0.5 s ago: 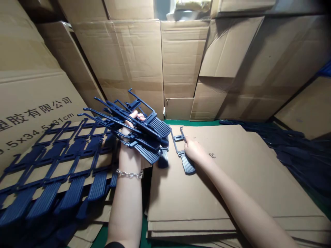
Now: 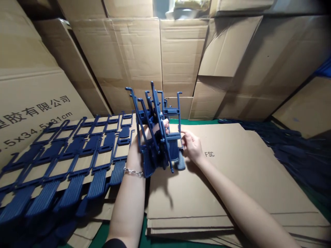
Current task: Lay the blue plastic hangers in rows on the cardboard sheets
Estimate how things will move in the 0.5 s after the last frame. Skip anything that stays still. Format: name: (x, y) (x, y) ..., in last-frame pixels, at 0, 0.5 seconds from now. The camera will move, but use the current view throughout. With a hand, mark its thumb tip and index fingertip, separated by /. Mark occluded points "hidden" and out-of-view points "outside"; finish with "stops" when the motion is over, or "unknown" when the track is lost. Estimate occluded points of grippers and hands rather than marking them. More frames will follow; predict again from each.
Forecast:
left hand: (167, 123)/(166, 126) (162, 117)/(163, 117)

